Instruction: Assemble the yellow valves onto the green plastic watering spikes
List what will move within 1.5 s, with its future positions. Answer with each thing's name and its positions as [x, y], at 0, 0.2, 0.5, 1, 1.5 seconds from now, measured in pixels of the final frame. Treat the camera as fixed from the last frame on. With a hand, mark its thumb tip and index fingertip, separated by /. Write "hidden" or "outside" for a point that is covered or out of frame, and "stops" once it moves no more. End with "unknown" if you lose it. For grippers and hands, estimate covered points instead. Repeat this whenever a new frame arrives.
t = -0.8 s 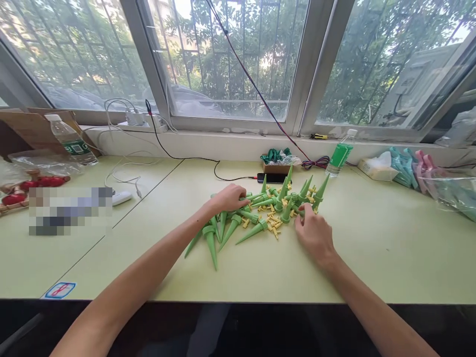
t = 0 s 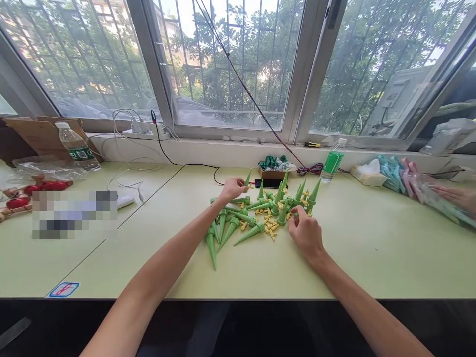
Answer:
green watering spike with yellow valve: [247, 182] [249, 194] stops
left hand: [251, 188]/[247, 188] [253, 195]/[249, 194] [237, 203]/[241, 200] [233, 190]/[232, 193] [242, 192]/[239, 192]

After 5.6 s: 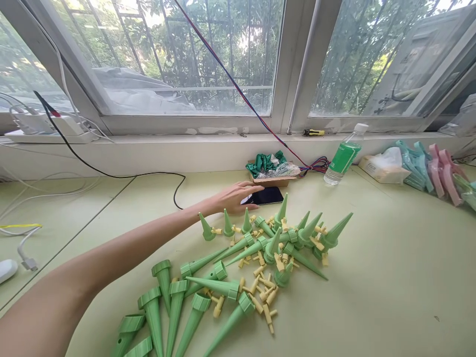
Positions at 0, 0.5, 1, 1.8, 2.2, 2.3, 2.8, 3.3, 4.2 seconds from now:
green plastic watering spike: [164, 283] [164, 283] [164, 283] [165, 288] [167, 270] [164, 270] [146, 265] [169, 284] [186, 275]
left hand: [257, 208]/[263, 191] [239, 199]/[242, 190] [167, 237]/[157, 243] [177, 263]/[169, 274] [169, 251]/[167, 253] [162, 251]/[163, 250] [129, 243]/[139, 240] [187, 261]/[191, 259] [196, 254]/[200, 257]

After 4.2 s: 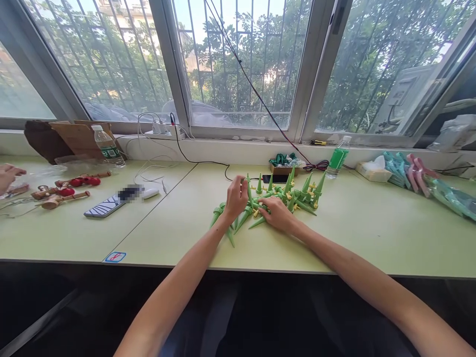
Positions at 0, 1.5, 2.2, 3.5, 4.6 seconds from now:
green plastic watering spike: [242, 187] [237, 187] [245, 185] [254, 194] [256, 200]
left hand: [247, 181]/[247, 185] [228, 177]/[231, 182] [246, 179]/[244, 183] [255, 180]/[249, 189] [260, 184]/[255, 191]
right hand: [260, 209]/[256, 203] [248, 197]/[248, 192] [264, 200]/[259, 201] [270, 205]/[261, 206] [269, 203]/[261, 204]

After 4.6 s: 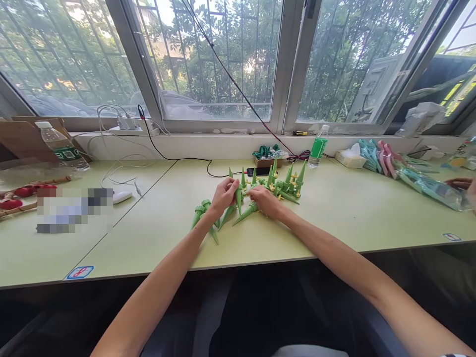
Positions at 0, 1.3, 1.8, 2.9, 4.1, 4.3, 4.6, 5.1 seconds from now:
small yellow valve: hidden hidden [246, 200] [243, 192] [247, 189] [249, 189] [248, 188] [245, 191]
left hand: [242, 180]/[238, 187] [239, 178]/[243, 184] [239, 177]/[242, 184] [244, 181]/[240, 189] [249, 189]/[246, 189] [249, 188]/[246, 189] [247, 185]/[246, 188] [244, 181]/[242, 188]
right hand: [253, 197]/[246, 199] [255, 201]/[247, 202] [255, 203]/[246, 204] [248, 194]/[243, 194] [247, 194]/[248, 191] [247, 194]/[249, 191] [248, 192]/[249, 190] [248, 193]/[244, 191]

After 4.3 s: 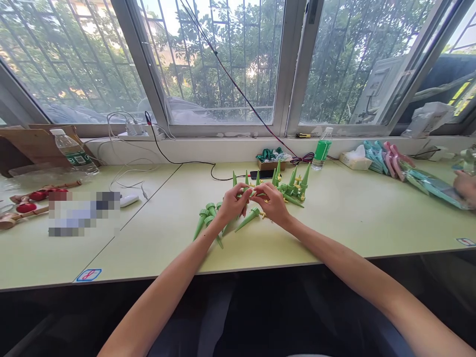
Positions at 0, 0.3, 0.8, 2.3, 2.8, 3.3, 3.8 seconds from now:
left hand: [253, 191]/[251, 192] [251, 188]/[250, 191] [248, 184]/[246, 191] [246, 183]/[245, 193] [246, 186]/[248, 196] [256, 194]/[256, 185] [258, 201]/[257, 189]
right hand: [252, 197]/[253, 194] [253, 195]/[253, 193] [253, 196]/[249, 194] [250, 201]/[247, 194] [251, 199]/[251, 202] [257, 191]/[259, 200] [256, 192]/[261, 202]

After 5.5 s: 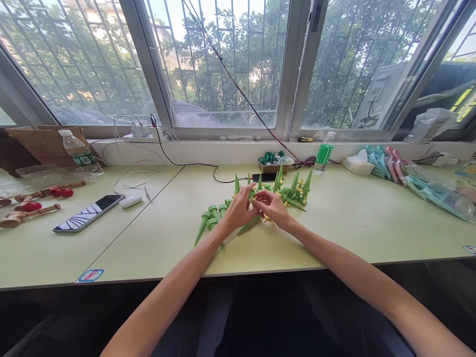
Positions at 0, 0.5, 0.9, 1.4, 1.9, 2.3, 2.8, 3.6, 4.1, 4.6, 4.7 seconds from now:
right hand: [251, 201]/[255, 199] [252, 202]/[255, 200] [253, 204]/[255, 204] [253, 203]/[251, 206] [253, 202]/[251, 211] [252, 201]/[252, 207] [253, 201]/[257, 209] stops

